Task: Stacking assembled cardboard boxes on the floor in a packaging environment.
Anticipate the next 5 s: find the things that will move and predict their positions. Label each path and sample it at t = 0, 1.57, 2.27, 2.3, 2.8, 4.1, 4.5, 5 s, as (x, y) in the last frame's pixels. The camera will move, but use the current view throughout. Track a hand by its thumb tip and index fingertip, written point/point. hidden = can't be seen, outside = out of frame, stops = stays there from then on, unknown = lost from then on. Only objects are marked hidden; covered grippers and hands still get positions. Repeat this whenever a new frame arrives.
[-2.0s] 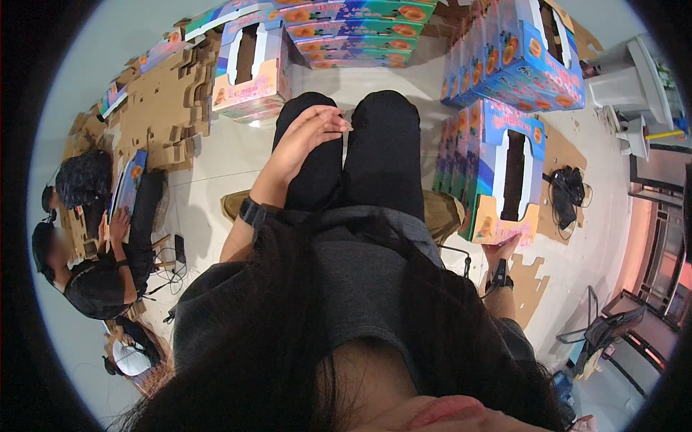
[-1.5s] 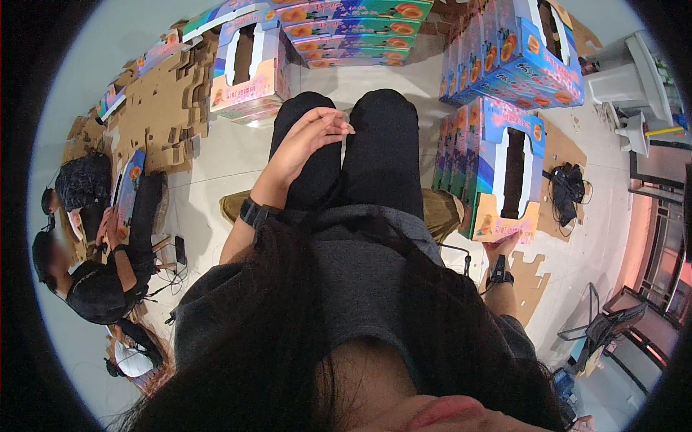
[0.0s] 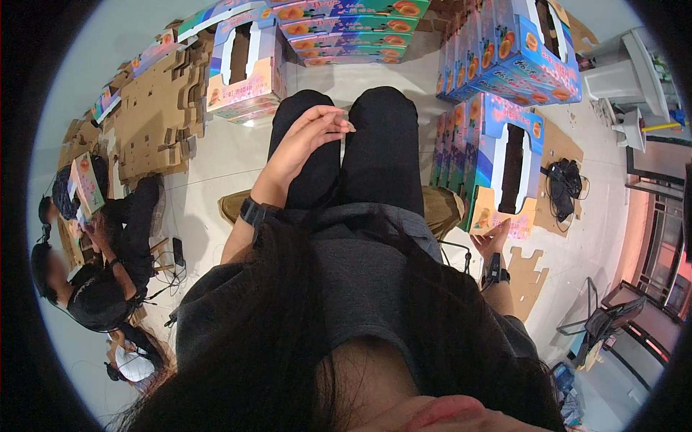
colorful peach-print cardboard box: hidden outside outside outside outside outside outside (317, 26)
left hand: (329, 114)/(343, 112) (313, 109)/(328, 106) (258, 85)/(251, 84) (259, 84)/(250, 82) (280, 90)/(258, 73) outside (167, 53)/(165, 26) (195, 71)/(209, 54)
right hand: (510, 220)/(488, 222) (477, 198)/(504, 175) (373, 144)/(367, 104) (374, 142)/(367, 104) (376, 138)/(369, 104) outside (472, 47)/(461, 33) (454, 77)/(446, 61)

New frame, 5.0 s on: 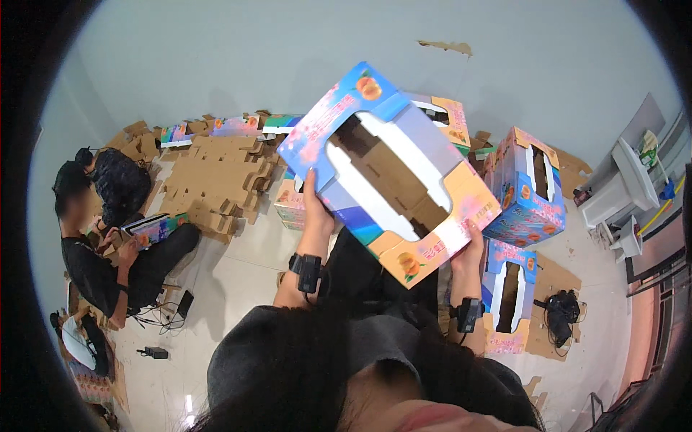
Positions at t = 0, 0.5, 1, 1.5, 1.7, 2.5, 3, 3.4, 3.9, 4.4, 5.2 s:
colorful peach-print cardboard box: (389, 175) (359, 212) (372, 220) (375, 220) (373, 221) (401, 239) (442, 230) (454, 237) (463, 248) (463, 247) (365, 194)
left hand: (307, 171)/(313, 164) (275, 208)/(292, 194) (282, 218)/(298, 197) (286, 217)/(302, 191) (284, 221)/(300, 195) (307, 229)/(321, 199) (374, 282)/(366, 223) (378, 289)/(380, 241) (394, 274)/(396, 250) (384, 291)/(388, 261) (281, 248)/(300, 243)
right hand: (467, 222)/(464, 211) (483, 258)/(469, 226) (451, 296)/(463, 230) (452, 290)/(462, 230) (453, 285)/(462, 227) (466, 236)/(477, 196) (507, 222)/(507, 206) (526, 230)/(513, 224) (536, 244)/(523, 234) (536, 245)/(524, 238) (459, 238)/(445, 204)

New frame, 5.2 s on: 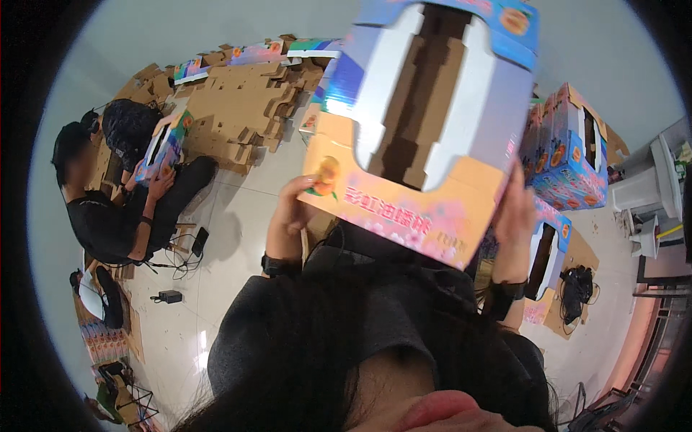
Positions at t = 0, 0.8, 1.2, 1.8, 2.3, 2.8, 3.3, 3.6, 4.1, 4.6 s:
colorful peach-print cardboard box: (419, 119) (301, 113) (314, 69) (339, 67) (338, 75) (342, 67) (352, 85) stops
colorful peach-print cardboard box: (163, 147) (163, 147) (163, 147) (163, 147) (163, 147) (163, 147) (163, 147) (323, 60) (324, 52) (264, 57)
left hand: (308, 178)/(331, 173) (239, 162)/(262, 163) (247, 108)/(261, 112) (276, 120)/(286, 122) (279, 125)/(286, 127) (275, 145)/(283, 146) (275, 165)/(291, 170) (271, 122)/(287, 133) (275, 115)/(292, 118) (224, 133)/(237, 126)
right hand: (530, 191)/(508, 147) (338, 135)/(342, 121) (342, 98)/(348, 91) (343, 118)/(361, 118) (341, 129)/(364, 133) (344, 134)/(377, 135) (373, 140)/(377, 130) (365, 161)/(363, 150) (366, 156)/(364, 151) (365, 155)/(364, 146)

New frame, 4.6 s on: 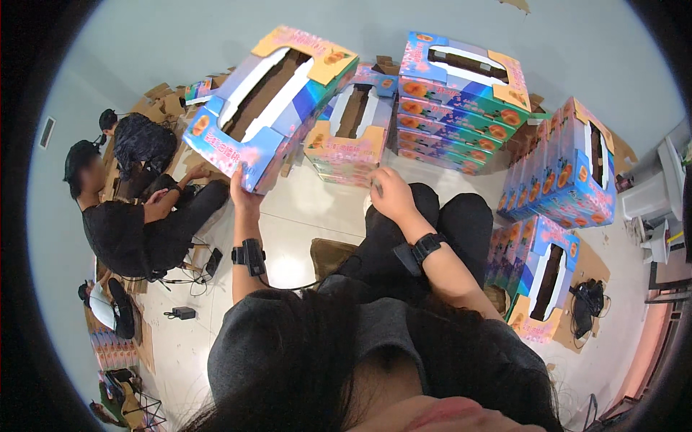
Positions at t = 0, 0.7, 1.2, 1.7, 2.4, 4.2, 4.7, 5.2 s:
colorful peach-print cardboard box: (270, 103) (427, 103) (432, 106) (502, 126) (590, 184) (591, 265) (567, 306) (560, 284)
left hand: (239, 164)/(251, 156) (338, 188)/(346, 170) (396, 213)/(392, 192) (410, 223)/(400, 179) (502, 183)/(501, 170) (431, 198)/(438, 198) (403, 171)/(408, 178) (401, 179)/(401, 187)
right hand: (375, 186)/(373, 177) (414, 186)/(426, 162) (440, 193)/(448, 162) (534, 196)/(518, 174) (624, 252)/(614, 240) (596, 349)/(588, 333) (554, 364)/(550, 347) (556, 334)/(547, 321)

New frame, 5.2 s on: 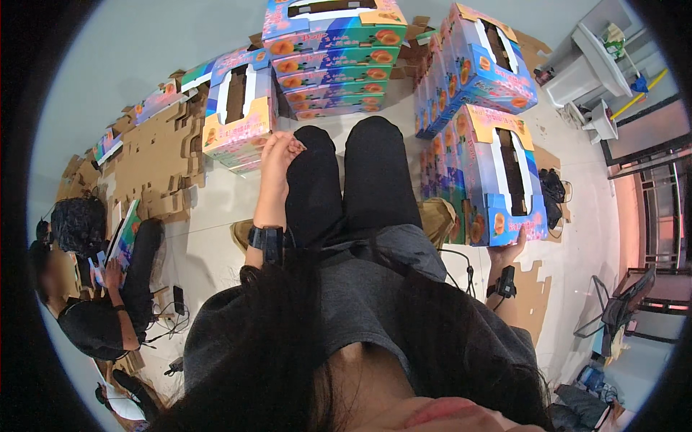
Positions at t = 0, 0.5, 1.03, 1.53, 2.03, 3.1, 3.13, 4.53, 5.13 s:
colorful peach-print cardboard box: (504, 175) (502, 177) (504, 177) (525, 172) (487, 174) (391, 61) (394, 67) (447, 88) (509, 79)
left hand: (286, 132)/(290, 139) (294, 135)/(298, 141) (299, 136)/(302, 144) (302, 133)/(303, 137) (398, 172)/(390, 83) (349, 133)/(339, 101) (349, 135)/(338, 103) (371, 181)/(364, 123) (446, 192)/(430, 119)
right hand: (524, 228)/(509, 219) (522, 229)/(508, 218) (521, 231)/(508, 219) (562, 230)/(561, 222) (533, 227)/(564, 169) (489, 145)/(535, 82) (485, 148)/(522, 84) (486, 186)/(491, 156) (582, 166)/(582, 136)

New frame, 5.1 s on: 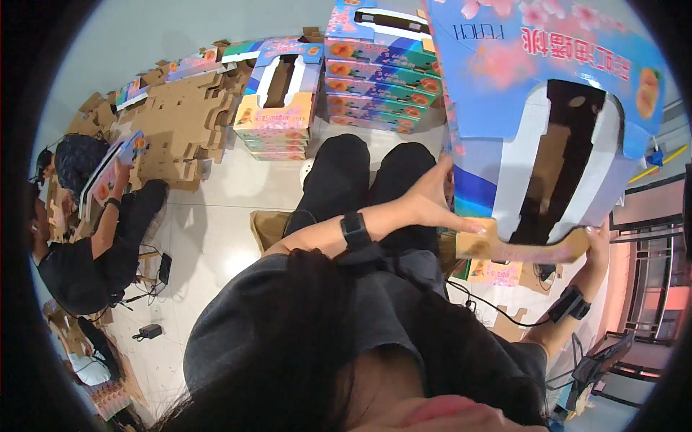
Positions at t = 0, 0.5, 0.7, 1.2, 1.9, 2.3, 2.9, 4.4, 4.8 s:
colorful peach-print cardboard box: (546, 140) (496, 139) (486, 141) (512, 177) (532, 243) (520, 223) (520, 226) (516, 222) (515, 219)
left hand: (474, 230)/(471, 161) (469, 208)/(464, 183) (464, 213)/(452, 185) (449, 249)/(454, 223) (439, 235)/(449, 228) stops
right hand: (588, 228)/(593, 200) (583, 243)/(561, 213) (550, 225)/(534, 207) (557, 251)/(550, 237) (542, 304)/(532, 292) (532, 278)/(519, 266) (524, 280)/(515, 267) (525, 281)/(514, 271) (525, 276)/(519, 280)

